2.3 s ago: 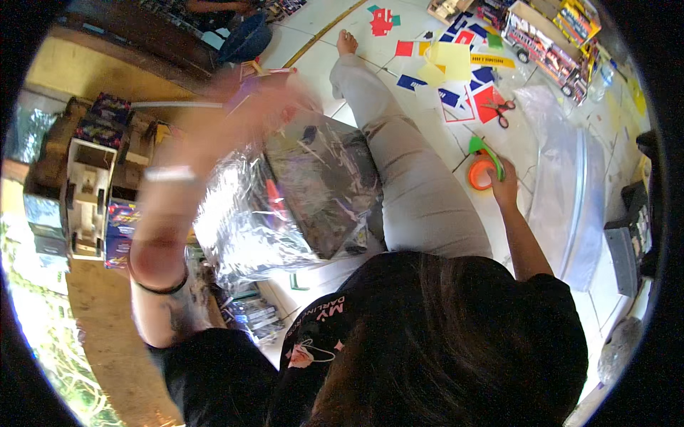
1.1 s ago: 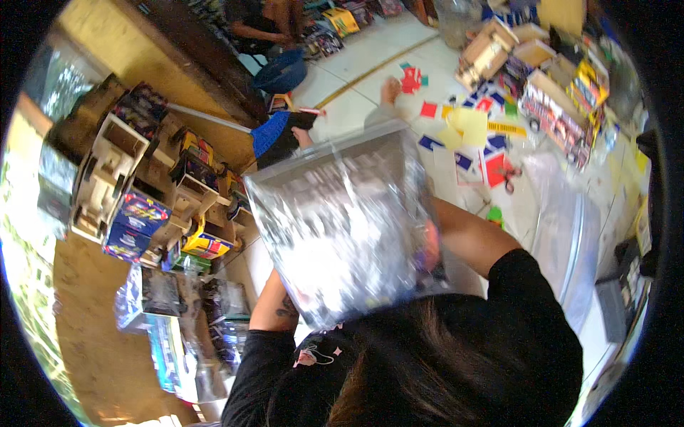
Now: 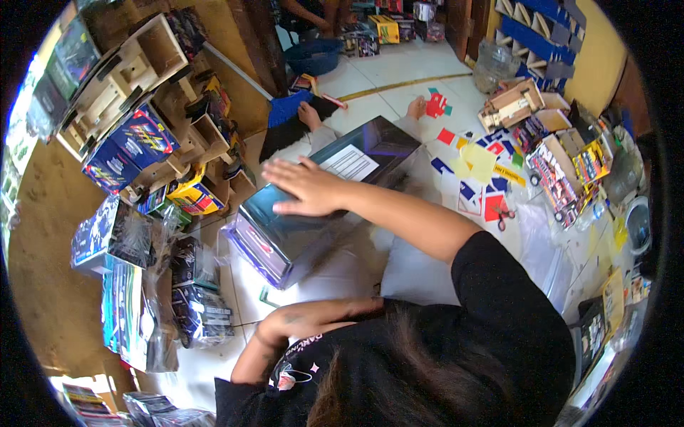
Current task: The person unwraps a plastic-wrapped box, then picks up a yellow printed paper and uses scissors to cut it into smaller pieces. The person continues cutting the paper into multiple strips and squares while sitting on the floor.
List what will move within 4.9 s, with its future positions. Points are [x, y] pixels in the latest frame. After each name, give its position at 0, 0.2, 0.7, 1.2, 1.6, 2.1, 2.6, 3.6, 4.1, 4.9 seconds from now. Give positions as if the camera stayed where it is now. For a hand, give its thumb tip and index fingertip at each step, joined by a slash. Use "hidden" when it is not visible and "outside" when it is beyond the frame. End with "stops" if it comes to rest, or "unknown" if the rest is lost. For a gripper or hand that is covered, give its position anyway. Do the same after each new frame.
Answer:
black and purple toy bus in clear plastic wrap: [321, 203] [325, 198] [328, 204] [370, 189] [382, 214] [377, 217] [375, 218] [379, 220] [382, 227] [382, 231]
left hand: [349, 322]/[363, 289] [120, 277]/[139, 237] [267, 200]/[279, 200] [325, 151]/[352, 168] [330, 210]/[333, 193] [356, 252]/[351, 250] [355, 246]/[351, 233] [385, 241]/[386, 211] [383, 224]/[383, 208] [375, 219]/[371, 214]
right hand: [277, 207]/[269, 174] [303, 209]/[287, 171] [431, 162]/[448, 152] [421, 133]/[391, 134] [421, 183]/[409, 171] [425, 243]/[430, 234] [418, 235]/[422, 226] [403, 233]/[410, 229] [402, 233]/[412, 230] [406, 234]/[415, 231]

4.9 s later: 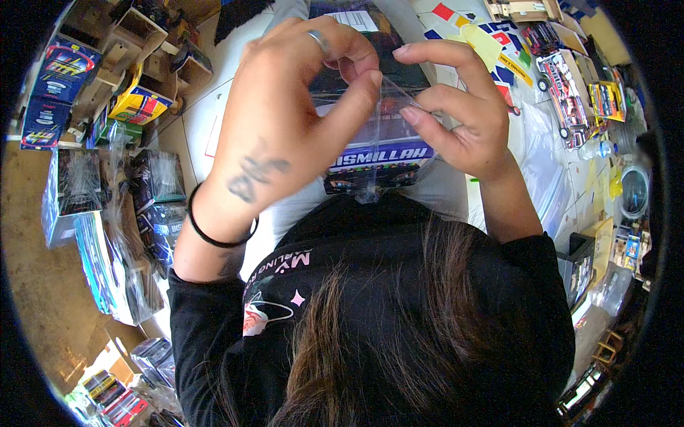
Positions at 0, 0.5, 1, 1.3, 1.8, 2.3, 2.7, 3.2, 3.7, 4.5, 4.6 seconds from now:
black and purple toy bus in clear plastic wrap: [376, 105] [368, 98] [365, 96] [364, 96] [363, 94] [360, 94] [359, 95] stops
left hand: [365, 84]/[358, 76] [329, 142]/[323, 121] [344, 110]/[335, 103] [363, 94]/[353, 91] [315, 134]/[308, 129] [375, 104]/[363, 86] [367, 74]/[368, 85] [365, 88]/[351, 86] [356, 90]/[347, 87] [354, 100]/[352, 85] [352, 93]/[350, 80]
right hand: [413, 112]/[428, 109] [421, 132]/[419, 116] [403, 102]/[407, 100] [393, 83]/[399, 84] [431, 124]/[439, 119] [396, 86]/[407, 81] [390, 76]/[394, 63] [394, 84]/[386, 69] [388, 89]/[392, 80] [388, 99]/[397, 86] [387, 99]/[394, 84]

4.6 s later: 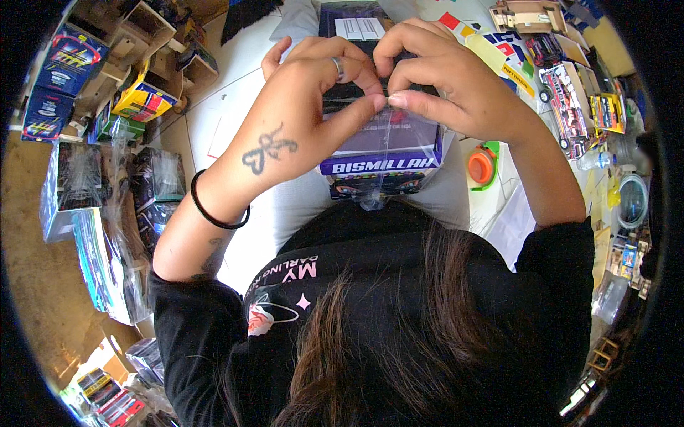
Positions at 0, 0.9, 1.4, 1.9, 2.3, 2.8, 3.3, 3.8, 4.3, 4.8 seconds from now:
left hand: [368, 102]/[366, 89] [366, 111]/[363, 103] [318, 116]/[316, 105] [376, 103]/[368, 98] [384, 105]/[375, 97] [368, 125]/[367, 116] [372, 120]/[369, 112] [375, 113]/[376, 108] [366, 117]/[366, 112] [347, 131]/[349, 124]
right hand: [402, 110]/[410, 96] [413, 108]/[419, 100] [401, 116]/[414, 109] [404, 113]/[412, 98] [403, 121]/[409, 105] [419, 130]/[424, 108] [402, 126]/[409, 117] [403, 135]/[398, 112] [403, 117]/[414, 109] [402, 133]/[408, 119]

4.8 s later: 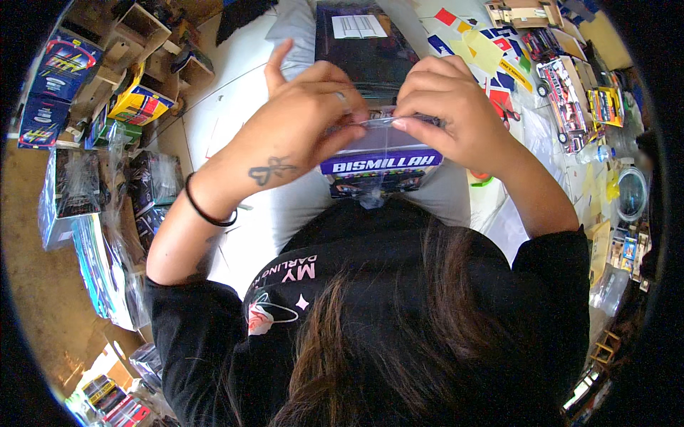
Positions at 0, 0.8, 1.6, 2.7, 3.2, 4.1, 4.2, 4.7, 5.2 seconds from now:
black and purple toy bus in clear plastic wrap: [374, 100] [374, 100] [378, 100] [375, 103] [376, 104] [371, 103] [372, 103] [379, 79] [416, 30]
left hand: [348, 130]/[350, 123] [372, 113]/[368, 102] [363, 125]/[363, 118] [370, 118]/[365, 109] [362, 128]/[363, 114] [337, 140]/[340, 127] [360, 173]/[375, 134] [384, 147]/[396, 102] [453, 109]/[459, 64]
right hand: [404, 131]/[409, 117] [406, 132]/[408, 110] [452, 114]/[464, 104] [407, 116]/[414, 105] [394, 123]/[397, 111] [408, 160]/[399, 127] [408, 162]/[400, 127] [423, 65]/[398, 69] [486, 150]/[507, 149]

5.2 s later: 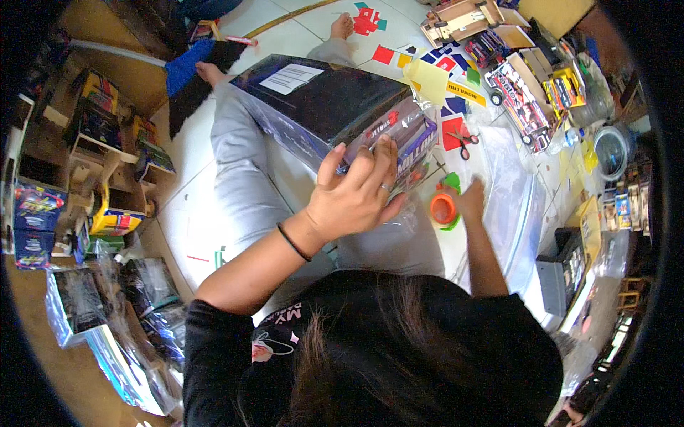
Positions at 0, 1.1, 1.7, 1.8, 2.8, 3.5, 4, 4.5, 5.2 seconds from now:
black and purple toy bus in clear plastic wrap: [340, 120] [305, 125] [313, 136] [314, 137] [336, 141] [344, 138] [342, 143] [347, 60] [366, 61]
green and orange tape dispenser: [446, 205] [397, 117] [433, 189] [439, 192] [438, 230] [457, 196] [467, 202] stops
left hand: [394, 192]/[390, 146] [393, 190]/[387, 160] [385, 198]/[382, 171] [383, 199]/[382, 171] [383, 198]/[400, 170] [385, 232]/[413, 170] [305, 177]/[347, 90] outside/[276, 27] [273, 3]/[277, 33]
right hand: [449, 186]/[470, 178] [404, 91]/[395, 56] [453, 191]/[448, 146] [458, 204]/[456, 159] [446, 241]/[443, 206] [465, 199]/[469, 189] [425, 152]/[392, 145] [541, 103]/[498, 52] [413, 81]/[414, 78]

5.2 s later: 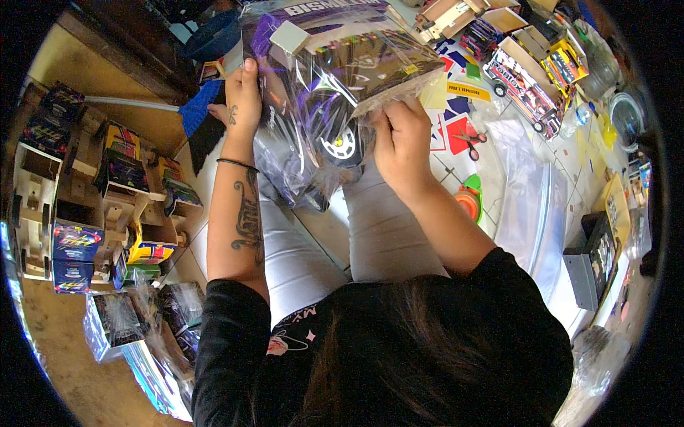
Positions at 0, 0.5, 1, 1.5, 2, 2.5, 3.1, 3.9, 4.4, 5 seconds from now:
black and purple toy bus in clear plastic wrap: [333, 91] [326, 93] [324, 97] [330, 98] [342, 129] [143, 181] [215, 207] [207, 224] [158, 377] [142, 379]
left hand: [243, 56]/[259, 78] [242, 58]/[255, 84] [243, 64]/[255, 90] [267, 112]/[271, 116] [287, 216]/[271, 115] [169, 309]/[176, 238] [216, 285]/[184, 228] [158, 254]/[173, 207] [141, 423]/[134, 402] [126, 409]/[128, 394]
right hand: [372, 103]/[374, 99] [392, 186]/[378, 115] [404, 174]/[380, 124] [367, 203]/[419, 139] [382, 160]/[387, 110] [288, 173]/[275, 101] [297, 190]/[279, 132] [266, 201]/[225, 134] [198, 203]/[189, 180] [269, 205]/[271, 193]

